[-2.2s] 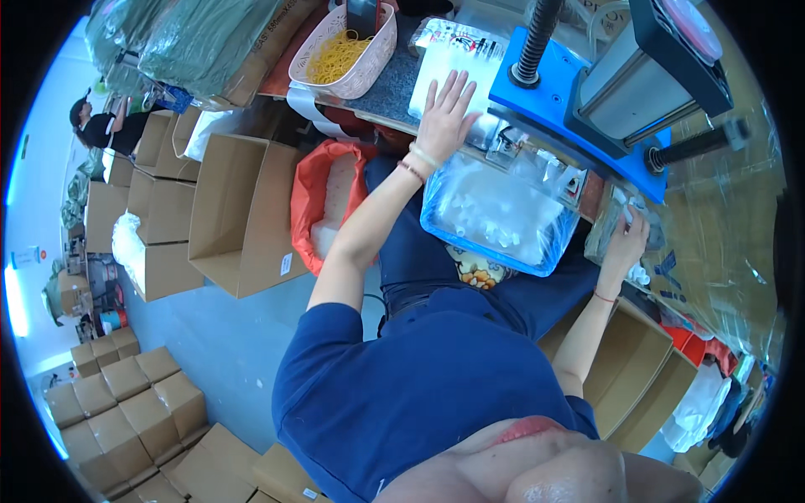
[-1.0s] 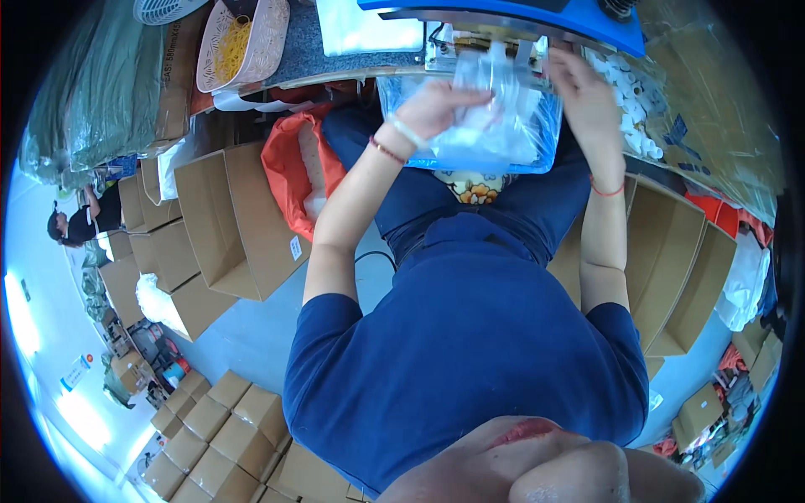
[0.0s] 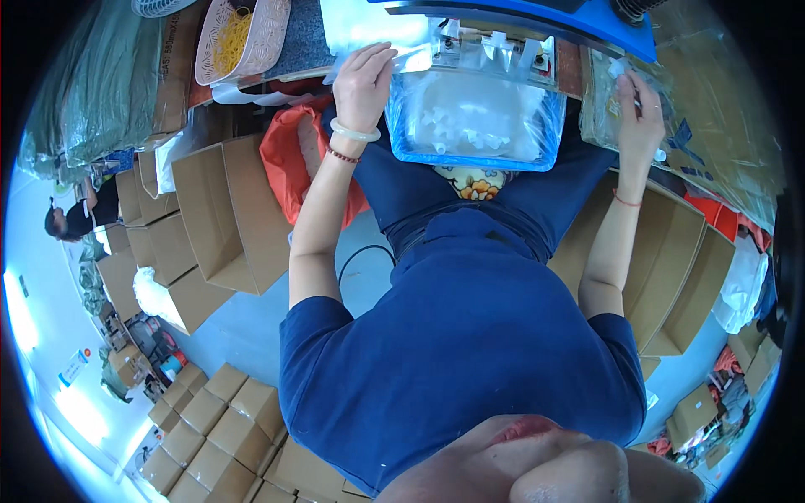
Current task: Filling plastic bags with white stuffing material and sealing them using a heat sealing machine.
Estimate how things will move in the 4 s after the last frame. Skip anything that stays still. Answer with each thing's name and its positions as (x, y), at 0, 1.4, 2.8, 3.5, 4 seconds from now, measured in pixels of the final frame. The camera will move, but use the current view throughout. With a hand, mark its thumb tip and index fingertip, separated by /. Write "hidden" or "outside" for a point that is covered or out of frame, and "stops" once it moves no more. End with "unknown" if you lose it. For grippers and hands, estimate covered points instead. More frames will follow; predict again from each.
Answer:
clear plastic pouch: (384, 45) (494, 125) hidden hidden hidden
white plastic spout: (618, 69) (522, 79) hidden hidden hidden
clear plastic pouch: hidden hidden (484, 122) (493, 120) (498, 90)
left hand: (394, 59)/(397, 51) (484, 114)/(494, 118) (466, 113)/(468, 106) (483, 113)/(487, 110) (485, 68)/(496, 72)
right hand: (623, 83)/(633, 71) (525, 91)/(522, 74) (516, 103)/(515, 82) (521, 93)/(517, 74) (610, 72)/(611, 60)

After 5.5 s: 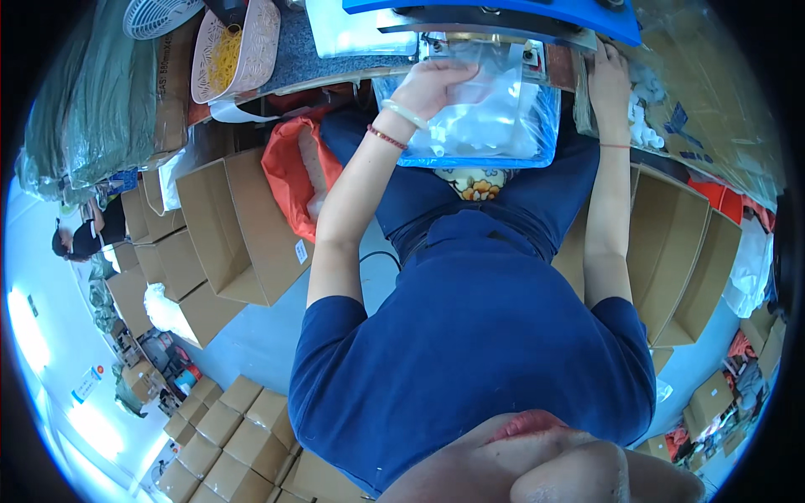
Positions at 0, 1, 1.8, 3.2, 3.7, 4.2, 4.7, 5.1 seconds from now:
clear plastic pouch: hidden (463, 88) (485, 84) hidden hidden hidden hidden hidden
clear plastic pouch: hidden hidden hidden hidden (363, 49) (447, 100) (483, 92) (474, 68)
white plastic spout: hidden hidden hidden hidden (599, 70) (495, 75) (482, 43) (480, 43)
left hand: (468, 63)/(482, 66) (438, 96)/(431, 86) (470, 64)/(482, 66) (466, 67)/(480, 69) (391, 72)/(390, 53) (427, 101)/(423, 92) (462, 87)/(473, 87) (401, 41)/(387, 31)
right hand: (594, 53)/(597, 42) (521, 90)/(519, 75) (599, 58)/(596, 46) (594, 65)/(599, 51) (596, 68)/(606, 56) (499, 91)/(500, 67) (538, 57)/(538, 39) (596, 53)/(604, 44)

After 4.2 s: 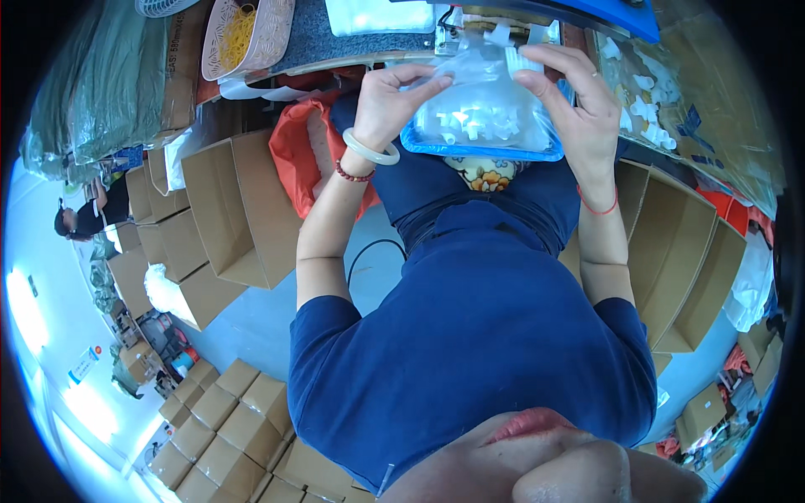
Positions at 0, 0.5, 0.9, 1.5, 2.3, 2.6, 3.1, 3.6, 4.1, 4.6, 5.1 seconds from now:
clear plastic pouch: (472, 78) (506, 76) (499, 52) (499, 52) hidden hidden hidden hidden hidden hidden hidden
white plastic spout: (519, 60) (506, 32) (504, 31) (500, 29) hidden hidden hidden hidden hidden hidden hidden
clear plastic pouch: hidden hidden hidden (463, 81) (504, 69) (496, 59) hidden hidden hidden hidden hidden
white plastic spout: hidden hidden (624, 57) (513, 63) hidden hidden hidden hidden hidden hidden hidden
clear plastic pouch: hidden hidden hidden hidden hidden (381, 32) (472, 83) (505, 110) (501, 52) (501, 52) hidden
white plastic spout: hidden hidden hidden hidden hidden (633, 83) (519, 70) (519, 74) hidden hidden hidden
clear plastic pouch: hidden hidden hidden hidden hidden hidden hidden hidden hidden (453, 66) (499, 109)
white plastic spout: hidden hidden hidden hidden hidden hidden hidden hidden (623, 61) (521, 88) (514, 82)
left hand: (446, 85)/(441, 76) (481, 75)/(492, 77) (422, 26)/(408, 16) (437, 87)/(435, 76) (474, 63)/(478, 62) (404, 54)/(403, 35) (436, 88)/(435, 78) (482, 113)/(490, 112) (440, 34)/(438, 31) (417, 70)/(413, 61) (481, 104)/(489, 106)
right hand: (521, 79)/(523, 56) (559, 52)/(560, 35) (616, 55)/(624, 47) (511, 85)/(512, 59) (613, 95)/(618, 80) (628, 80)/(642, 72) (528, 88)/(526, 61) (520, 87)/(514, 67) (624, 68)/(632, 57) (525, 100)/(527, 81) (521, 89)/(515, 68)

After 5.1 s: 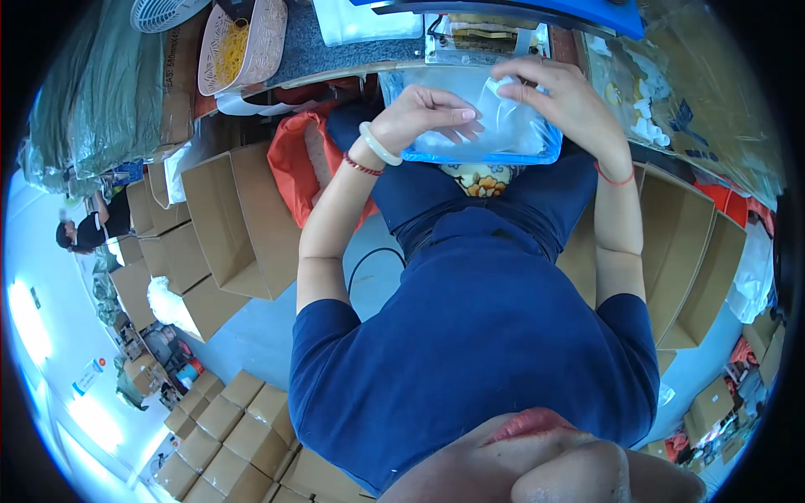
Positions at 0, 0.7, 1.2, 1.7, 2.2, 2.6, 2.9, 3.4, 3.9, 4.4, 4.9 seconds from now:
clear plastic pouch: (484, 116) (478, 59) (478, 59) hidden hidden hidden hidden hidden hidden hidden hidden
white plastic spout: (501, 87) (491, 59) (481, 36) hidden hidden hidden hidden hidden hidden hidden hidden
clear plastic pouch: hidden (377, 39) (463, 86) (486, 73) (487, 63) (487, 63) hidden hidden hidden hidden hidden
white plastic spout: hidden (610, 68) (500, 70) (485, 31) hidden hidden hidden hidden hidden hidden hidden
clear plastic pouch: hidden hidden hidden hidden hidden (359, 26) (373, 51) (412, 67) (462, 91) (488, 124) (489, 76)
white plastic spout: hidden hidden hidden hidden hidden hidden hidden (624, 52) (515, 90) (507, 89) (500, 64)
left hand: (470, 111)/(479, 112) (405, 56)/(405, 36) (435, 96)/(432, 86) (470, 66)/(483, 68) (393, 3)/outside (397, 24)/outside (387, 63)/(389, 53) (388, 59)/(392, 51) (454, 103)/(450, 95) (478, 126)/(486, 124) (475, 77)/(483, 76)
right hand: (508, 93)/(502, 73) (604, 65)/(609, 53) (503, 89)/(505, 64) (580, 53)/(585, 36) (611, 61)/(619, 48) (604, 69)/(598, 45) (606, 70)/(594, 48) (618, 53)/(617, 37) (523, 108)/(521, 87) (513, 99)/(508, 78) (603, 85)/(603, 72)

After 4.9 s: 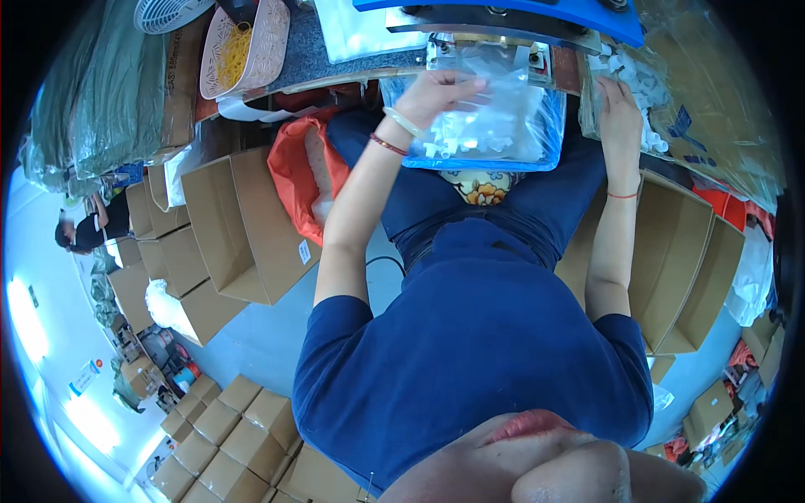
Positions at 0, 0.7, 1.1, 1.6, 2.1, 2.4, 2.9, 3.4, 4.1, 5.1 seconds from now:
white plastic spout: (502, 71) (492, 38) hidden hidden hidden hidden hidden hidden hidden hidden
clear plastic pouch: hidden (376, 50) (468, 92) (492, 113) (487, 81) (490, 86) (486, 97) (473, 114) (470, 123) (470, 121)
white plastic spout: hidden (607, 80) (522, 100) (512, 67) hidden hidden hidden (489, 72) (528, 84) (510, 99)
left hand: (477, 84)/(485, 83) (385, 69)/(386, 61) (452, 101)/(449, 93) (482, 113)/(490, 114) (452, 80)/(453, 77) (480, 86)/(493, 91) unknown
right hand: (603, 92)/(603, 79) (610, 86)/(612, 69) (524, 113)/(526, 94) (522, 78)/(519, 63) (603, 76)/(602, 57) (603, 75)/(605, 56) (528, 78)/(528, 64) (490, 80)/(499, 71) (541, 92)/(542, 75) (515, 102)/(512, 86)

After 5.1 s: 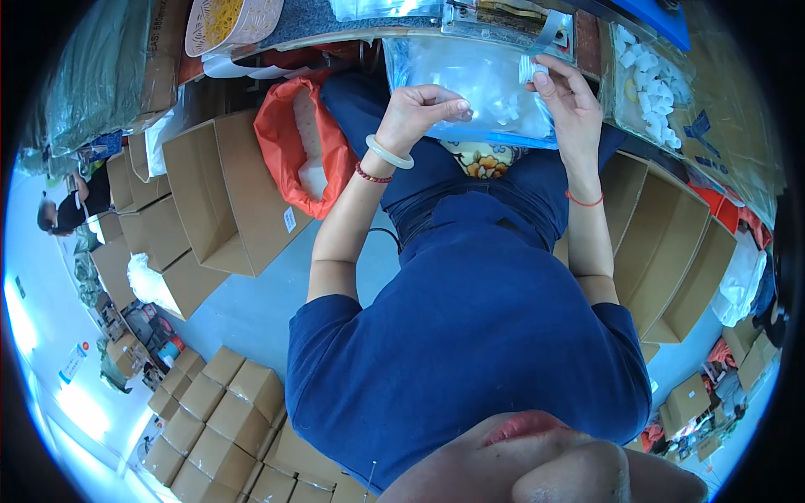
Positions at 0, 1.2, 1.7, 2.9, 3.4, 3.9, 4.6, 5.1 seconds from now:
clear plastic pouch: (484, 91) (325, 145) (335, 48) hidden hidden hidden hidden hidden
clear plastic pouch: hidden hidden hidden (500, 77) (497, 103) (493, 102) (507, 47) (504, 51)
white plastic spout: hidden hidden hidden (580, 91) (538, 83) (532, 56) (516, 7) hidden
left hand: (464, 103)/(465, 105) (321, 151)/(326, 144) (333, 59)/(333, 49) (495, 81)/(497, 75) (496, 102)/(499, 99) (500, 97)/(509, 101) (500, 39)/(513, 42) (497, 43)/(510, 47)
right hand: (539, 76)/(535, 59) (352, 46)/(349, 50) (538, 106)/(534, 100) (586, 99)/(584, 78) (546, 83)/(542, 65) (530, 65)/(525, 45) (586, 73)/(585, 61) (561, 25)/(559, 17)

